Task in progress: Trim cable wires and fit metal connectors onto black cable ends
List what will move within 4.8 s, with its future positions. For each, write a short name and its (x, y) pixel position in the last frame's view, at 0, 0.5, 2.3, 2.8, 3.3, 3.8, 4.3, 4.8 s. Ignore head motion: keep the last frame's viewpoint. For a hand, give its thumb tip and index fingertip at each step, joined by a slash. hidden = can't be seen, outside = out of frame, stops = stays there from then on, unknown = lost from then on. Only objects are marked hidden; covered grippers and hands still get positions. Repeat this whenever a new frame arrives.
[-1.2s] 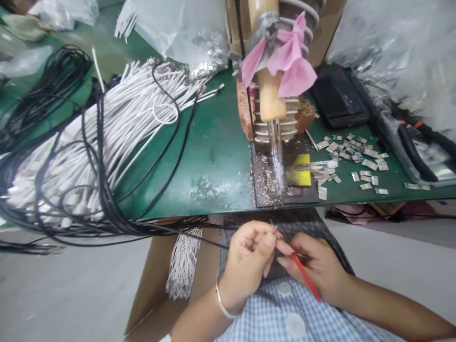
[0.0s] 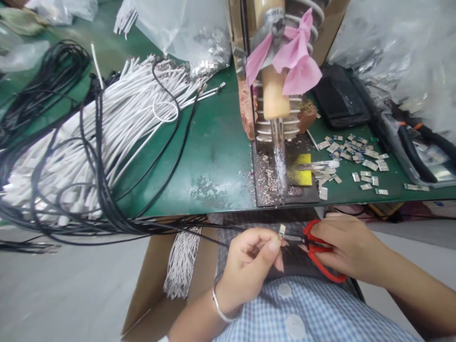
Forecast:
red-handled scissors: (311, 244) (314, 246) hidden outside stops
black cable with metal connector: (280, 236) (283, 238) (283, 245) (287, 248) (284, 241) (284, 238) (283, 233) (280, 220)
thin solder wire: hidden hidden hidden (304, 229) (304, 223) (301, 222) (299, 222) (290, 220)
left hand: (278, 240)/(282, 250) (282, 244)/(284, 256) (284, 251)/(282, 260) (283, 254)/(288, 257) (280, 247)/(287, 249) (280, 243)/(288, 245) (277, 240)/(284, 245) (274, 229)/(279, 230)
right hand: (307, 236)/(318, 248) (309, 241)/(320, 252) (337, 237)/(320, 235) (292, 236)/(290, 242) (290, 230)/(285, 234) (289, 227)/(287, 231) (293, 227)/(289, 226) (298, 225)/(291, 228)

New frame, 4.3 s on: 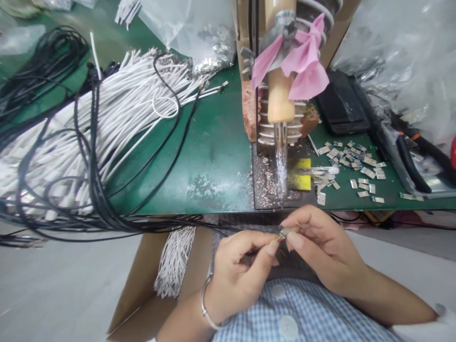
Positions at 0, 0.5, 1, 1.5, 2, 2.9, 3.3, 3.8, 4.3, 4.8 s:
black cable with metal connector: (280, 237) (278, 225) (276, 214) (277, 211) (277, 211) (276, 213) (280, 221) (284, 241) (282, 238) (277, 223)
thin solder wire: (296, 227) (288, 224) (287, 214) (286, 211) (286, 211) (285, 214) (295, 214) (294, 216) (292, 219) (291, 222)
left hand: (273, 245)/(280, 249) (271, 233)/(276, 234) (272, 222)/(278, 223) (273, 218)/(279, 218) (275, 219)/(283, 219) (274, 220)/(279, 223) (277, 227)/(281, 232) (281, 248)/(288, 247) (277, 247)/(284, 247) (269, 227)/(277, 231)
right hand: (291, 232)/(286, 231) (296, 230)/(289, 233) (299, 222)/(291, 226) (298, 217)/(291, 221) (297, 218)/(291, 222) (296, 219)/(291, 226) (305, 219)/(299, 225) (291, 235)/(290, 245) (289, 229)/(288, 239) (303, 224)/(304, 231)

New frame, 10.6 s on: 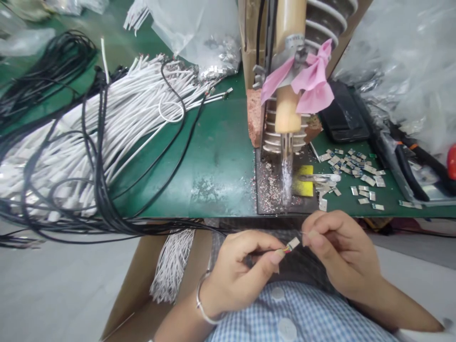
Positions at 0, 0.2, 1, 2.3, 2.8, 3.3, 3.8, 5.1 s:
black cable with metal connector: (287, 249) (288, 253) (290, 256) (287, 250) (288, 245) (284, 246) (283, 232) (282, 214)
thin solder wire: (302, 233) (300, 241) (305, 242) (299, 244) (300, 240) (296, 248) (299, 238) (292, 219)
left hand: (282, 253)/(285, 259) (283, 256)/(287, 263) (283, 261)/(281, 281) (278, 252)/(281, 261) (280, 248)/(285, 256) (285, 233)/(279, 251) (280, 223)/(276, 245) (278, 208)/(279, 228)
right hand: (312, 234)/(315, 241) (302, 244)/(300, 246) (304, 245)/(302, 244) (299, 246)/(298, 250) (295, 241)/(297, 243) (299, 248)/(298, 255) (305, 247)/(299, 245) (301, 226)/(304, 234)

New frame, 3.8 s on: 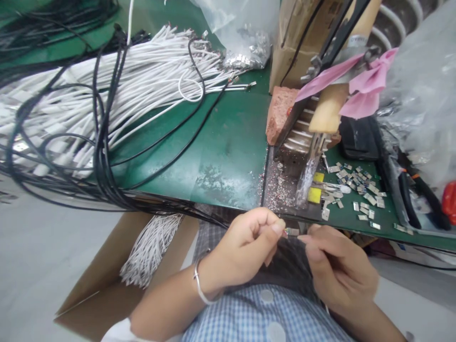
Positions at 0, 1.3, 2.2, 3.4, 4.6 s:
black cable with metal connector: (287, 231) (289, 213) (292, 236) (290, 232) (292, 233)
thin solder wire: (301, 239) (298, 220) (312, 240) (312, 243) hidden
left hand: (285, 222)/(277, 243) (287, 206)/(283, 226) (286, 232)/(284, 245) (284, 231)/(286, 242) (284, 237)/(290, 242)
right hand: (304, 249)/(301, 246) (305, 229)/(310, 235) (320, 243)/(325, 249) (320, 258)/(323, 258) (305, 269)/(302, 283)

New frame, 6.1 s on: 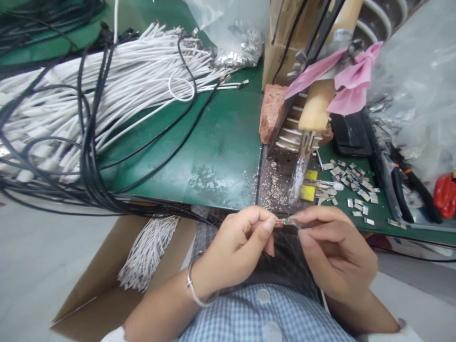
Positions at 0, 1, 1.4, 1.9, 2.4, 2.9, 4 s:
thin solder wire: (298, 227) (292, 218) (292, 222) (293, 224) (292, 221) (294, 221) (290, 221)
left hand: (276, 220)/(276, 240) (278, 215)/(279, 230) (279, 215)/(280, 232) (277, 220)/(279, 228) (276, 216)/(279, 227) (278, 217)/(280, 229) (278, 221)/(283, 230)
right hand: (302, 235)/(303, 239) (298, 223)/(300, 233) (299, 230)/(301, 239) (299, 229)/(301, 240) (297, 227)/(299, 237) stops

